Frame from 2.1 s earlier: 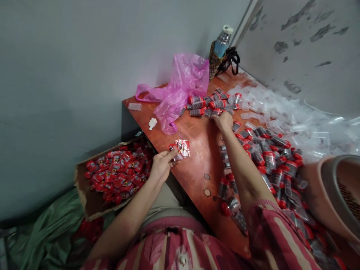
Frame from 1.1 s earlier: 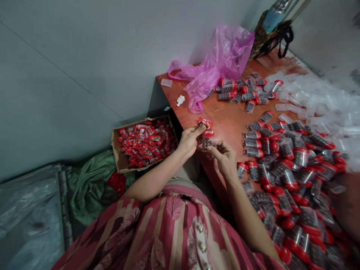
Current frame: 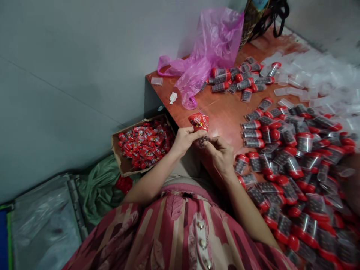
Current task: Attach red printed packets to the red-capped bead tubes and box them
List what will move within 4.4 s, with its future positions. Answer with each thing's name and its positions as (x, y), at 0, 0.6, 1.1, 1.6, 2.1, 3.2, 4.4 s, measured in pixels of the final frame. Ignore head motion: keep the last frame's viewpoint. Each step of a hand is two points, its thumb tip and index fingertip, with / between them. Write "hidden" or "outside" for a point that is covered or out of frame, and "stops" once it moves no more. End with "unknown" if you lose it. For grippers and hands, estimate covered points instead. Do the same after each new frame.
red printed packet: (197, 122) (200, 129) (201, 129) (198, 130) (204, 130) stops
red-capped bead tube: (201, 136) (200, 144) (203, 145) (202, 143) (206, 142) stops
left hand: (206, 131)/(203, 135) (206, 138)/(208, 140) (204, 138)/(204, 142) (201, 136)/(200, 137) (203, 139)/(203, 145) (197, 143)/(198, 142) (199, 140)/(200, 143)
right hand: (204, 143)/(205, 142) (204, 149)/(203, 148) (207, 149)/(207, 148) (203, 153)/(202, 145) (208, 148)/(203, 149) stops

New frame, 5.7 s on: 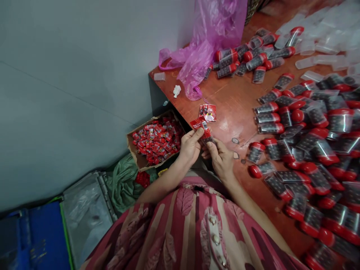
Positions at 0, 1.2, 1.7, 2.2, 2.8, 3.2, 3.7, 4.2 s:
red printed packet: (200, 127) (195, 129) (199, 136) (197, 140) (204, 139) (201, 140) (193, 129) (199, 127)
red-capped bead tube: (206, 136) (200, 137) (200, 144) (197, 148) (201, 146) (199, 146) (198, 140) (203, 138)
left hand: (206, 129)/(206, 134) (202, 134)/(205, 136) (209, 144)/(215, 147) (199, 143)/(206, 147) (208, 151)/(205, 151) (207, 148)/(205, 149) (194, 132)/(202, 133) (202, 131)/(206, 133)
right hand: (210, 143)/(206, 140) (203, 147)/(201, 143) (200, 151)/(199, 157) (206, 133)/(206, 139) (213, 131)/(211, 129) (211, 127)/(209, 131) (203, 149)/(204, 144) (209, 146)/(210, 143)

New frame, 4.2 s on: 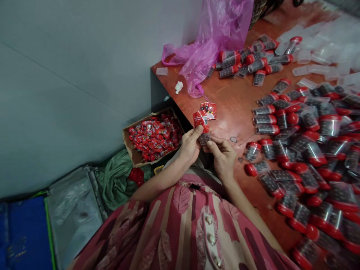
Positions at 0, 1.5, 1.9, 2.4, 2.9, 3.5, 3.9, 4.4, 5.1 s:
red printed packet: (201, 122) (208, 126) (211, 126) (207, 128) (199, 133) (197, 132) (197, 132) (199, 136) hidden
red-capped bead tube: (204, 134) (207, 138) (209, 138) (204, 139) (203, 144) (202, 143) (202, 141) (202, 143) hidden
left hand: (204, 126)/(207, 130) (199, 133)/(201, 128) (202, 139)/(205, 137) (206, 134)/(206, 138) (204, 138)/(202, 144) (201, 137)/(201, 142) (201, 136)/(203, 139) (204, 140)/(206, 144) (210, 117)/(209, 107)
right hand: (209, 142)/(209, 140) (207, 147)/(205, 141) (208, 145)/(207, 141) (206, 144)/(203, 141) (207, 144)/(206, 144) (206, 144)/(206, 143) (207, 146)/(208, 146) (207, 145)/(210, 145) (217, 137)/(217, 137)

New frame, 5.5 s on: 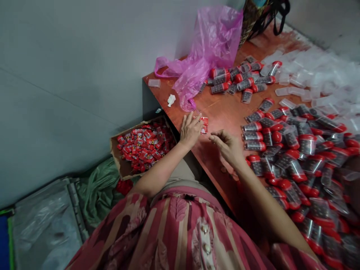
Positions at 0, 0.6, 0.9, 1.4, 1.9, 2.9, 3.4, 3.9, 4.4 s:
red printed packet: (202, 124) (204, 127) (204, 128) (191, 121) (190, 123) (202, 124) (203, 125) (186, 130) hidden
red-capped bead tube: (246, 96) (246, 96) (246, 96) (238, 96) (205, 136) (207, 135) (208, 136) (191, 135) hidden
left hand: (203, 126)/(204, 124) (206, 129)/(202, 129) (206, 130)/(200, 138) (195, 121)/(193, 126) (193, 122)/(193, 126) (209, 131)/(207, 136) (212, 134)/(210, 137) (187, 137)/(192, 138) (202, 131)/(203, 123)
right hand: (211, 137)/(211, 137) (214, 126)/(216, 118) (227, 106)/(228, 111) (234, 100)/(236, 102) (204, 144)/(206, 140) (208, 143)/(212, 138) (211, 145)/(214, 141) (206, 145)/(212, 140) (209, 138)/(210, 140)

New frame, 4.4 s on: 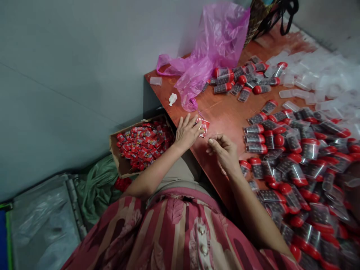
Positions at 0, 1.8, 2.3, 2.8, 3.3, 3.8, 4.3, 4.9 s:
red printed packet: (202, 126) (182, 127) (190, 128) (195, 126) (196, 126) (195, 128) (200, 130) (194, 132)
red-capped bead tube: (244, 94) hidden (197, 144) (197, 141) (200, 144) (199, 143) (202, 147) (199, 148)
left hand: (203, 131)/(204, 123) (183, 121)/(182, 125) (192, 125)/(191, 129) (201, 133)/(201, 136) (206, 134)/(203, 137) (205, 136)/(204, 139) (204, 139)/(206, 144) (206, 142)/(205, 142)

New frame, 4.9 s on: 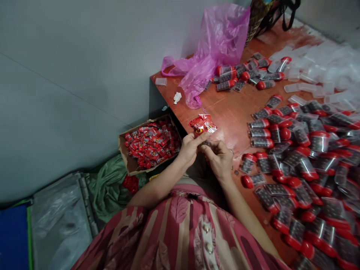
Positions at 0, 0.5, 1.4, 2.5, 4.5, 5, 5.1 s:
red printed packet: (199, 126) (203, 129) (199, 129) (172, 136) hidden hidden hidden
red-capped bead tube: (204, 139) (204, 140) (203, 141) (179, 139) hidden hidden hidden
red printed packet: hidden hidden hidden (206, 123) (190, 119) (196, 121) (197, 122)
red-capped bead tube: (239, 85) (239, 85) (239, 85) (239, 85) hidden (206, 137) (206, 139)
left hand: (210, 134)/(210, 136) (207, 137)/(211, 141) (204, 135)/(203, 139) (178, 139)/(185, 140) (191, 117)/(191, 122) (199, 122)/(198, 126) (201, 122)/(201, 128)
right hand: (204, 147)/(207, 146) (206, 147)/(208, 147) (206, 149)/(209, 145) (197, 150)/(204, 144) unknown

